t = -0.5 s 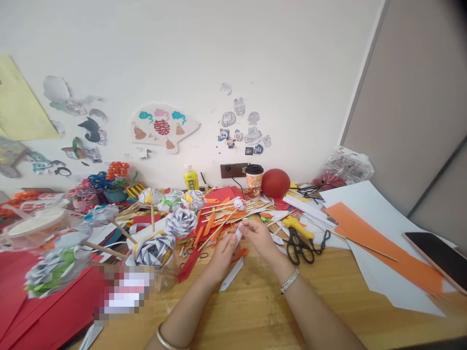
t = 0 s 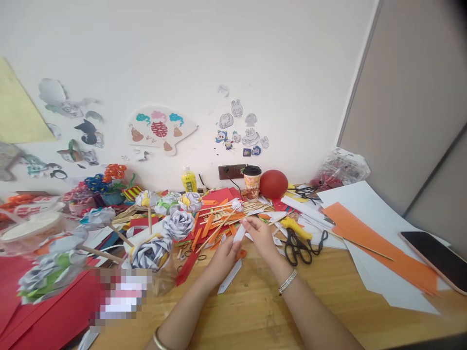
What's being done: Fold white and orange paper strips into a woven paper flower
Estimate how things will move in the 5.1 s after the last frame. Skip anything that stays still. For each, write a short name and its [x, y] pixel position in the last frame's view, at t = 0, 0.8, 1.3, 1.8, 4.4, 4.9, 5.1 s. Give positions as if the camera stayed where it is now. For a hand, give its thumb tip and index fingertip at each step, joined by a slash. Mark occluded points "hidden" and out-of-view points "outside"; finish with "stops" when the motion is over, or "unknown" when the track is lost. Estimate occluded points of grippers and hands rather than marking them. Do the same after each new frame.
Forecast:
bundle of folded white paper strips: [239, 233] [242, 240] [239, 249] [239, 235] hidden hidden hidden
clear jar of paper flowers: [152, 261] [152, 261] [152, 261] [152, 261] [165, 252] [179, 238] [178, 239]
left hand: [241, 241]/[244, 247] [243, 245]/[244, 257] [242, 244]/[246, 258] [240, 238]/[241, 250] [230, 238]/[237, 245] unknown
right hand: [243, 221]/[240, 224] [249, 223]/[246, 230] [247, 225]/[241, 227] [239, 231]/[236, 225] [174, 260]/[178, 251] [195, 248]/[197, 247] unknown

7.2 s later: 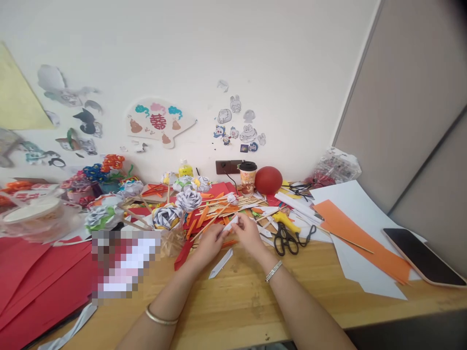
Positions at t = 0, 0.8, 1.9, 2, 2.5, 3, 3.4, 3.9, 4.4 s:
bundle of folded white paper strips: [231, 226] [231, 224] [233, 223] [233, 224] [233, 229] [237, 232] [236, 231] [237, 234] [234, 230]
left hand: [228, 231]/[227, 238] [228, 231]/[225, 238] [229, 230]/[230, 236] [229, 231]/[231, 237] [233, 232]/[235, 240] [233, 239]/[231, 241] [233, 239]/[237, 241] [237, 235]/[237, 246] [229, 235]/[232, 240]
right hand: [233, 224]/[232, 221] [234, 224]/[232, 218] [235, 222]/[234, 216] [237, 219]/[234, 217] [243, 215]/[239, 219] [245, 216]/[243, 223] [243, 219]/[240, 225] stops

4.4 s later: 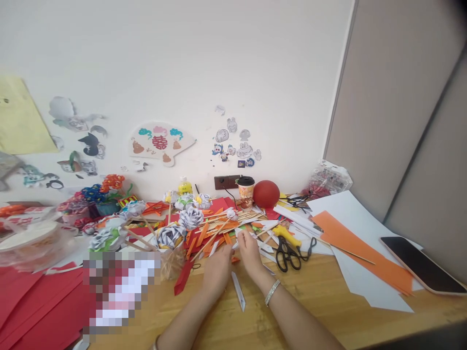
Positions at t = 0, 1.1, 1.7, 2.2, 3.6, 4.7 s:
bundle of folded white paper strips: [236, 246] [230, 240] [231, 240] [225, 236] [222, 236] [218, 233]
thin wire: hidden hidden hidden [260, 191] [231, 244] hidden
left hand: [231, 252]/[234, 258] [226, 250]/[230, 248] [223, 251]/[230, 251] [220, 245]/[225, 248] [227, 238]/[225, 248] [222, 237]/[227, 239]
right hand: [241, 234]/[238, 243] [255, 210]/[254, 212] [254, 211]/[255, 210] [271, 190]/[270, 189] [231, 251]/[232, 253] [243, 242]/[242, 242]

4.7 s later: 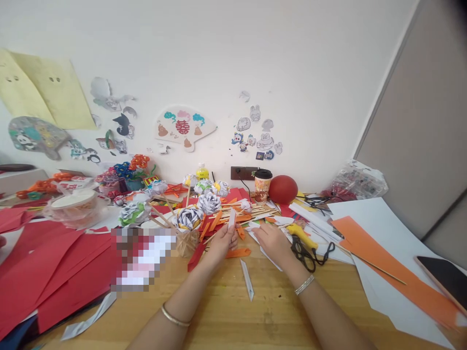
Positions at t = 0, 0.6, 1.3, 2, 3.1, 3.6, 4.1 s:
bundle of folded white paper strips: [231, 221] [250, 232] [249, 232] [244, 227] [239, 227] [255, 248] hidden
thin wire: hidden [254, 230] [255, 228] [248, 233] [250, 243] hidden hidden
left hand: [236, 225]/[239, 228] [252, 240]/[249, 253] [251, 239]/[253, 242] [247, 233]/[244, 241] [235, 230]/[233, 243] [252, 248]/[246, 261] [236, 231]/[238, 239]
right hand: [255, 233]/[254, 233] [254, 231]/[253, 223] [257, 227]/[257, 223] [249, 234]/[251, 244] [259, 250]/[258, 257] [252, 229]/[250, 225] [240, 229]/[238, 232]

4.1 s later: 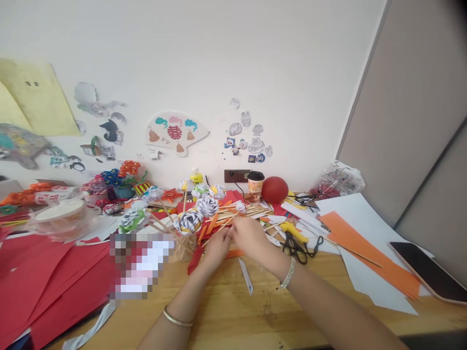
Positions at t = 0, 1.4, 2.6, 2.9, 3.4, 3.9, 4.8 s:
bundle of folded white paper strips: hidden [254, 245] [245, 229] [246, 229] [259, 249] [255, 241] [247, 227]
left hand: [233, 232]/[235, 240] [249, 245]/[246, 257] [242, 230]/[239, 242] [242, 231]/[240, 242] [251, 247]/[249, 262] unknown
right hand: [237, 230]/[235, 233] [247, 240]/[249, 234] [248, 240]/[246, 246] [248, 242]/[246, 248] [258, 252]/[256, 253] [245, 235]/[243, 237] [253, 241]/[248, 243]

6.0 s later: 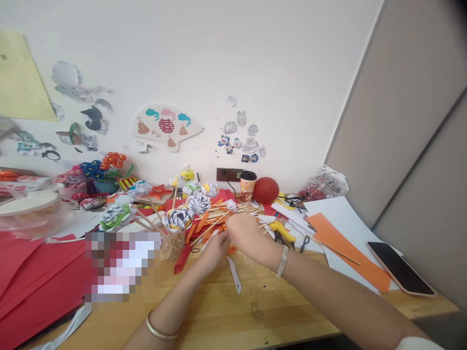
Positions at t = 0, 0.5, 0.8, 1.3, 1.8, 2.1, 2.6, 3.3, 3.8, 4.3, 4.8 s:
bundle of folded white paper strips: [242, 236] [237, 226] [239, 234] [236, 236] [232, 239] [231, 229] [235, 231] [238, 233] [237, 237] [236, 228] [234, 226]
left hand: [234, 237]/[235, 246] [235, 232]/[231, 242] [235, 236]/[232, 247] [233, 242]/[226, 257] [233, 238]/[232, 255] [231, 233]/[230, 243] [230, 230]/[236, 243] [235, 236]/[236, 249] [235, 238]/[235, 255] [238, 237]/[240, 247] [239, 238]/[241, 243]
right hand: [234, 231]/[231, 235] [244, 242]/[239, 244] [245, 241]/[247, 247] [241, 241]/[231, 240] [236, 239]/[230, 236] [239, 233]/[235, 238] [244, 231]/[242, 238] [244, 233]/[243, 239] [240, 235]/[233, 233] [239, 228]/[236, 223] [237, 228]/[236, 224]

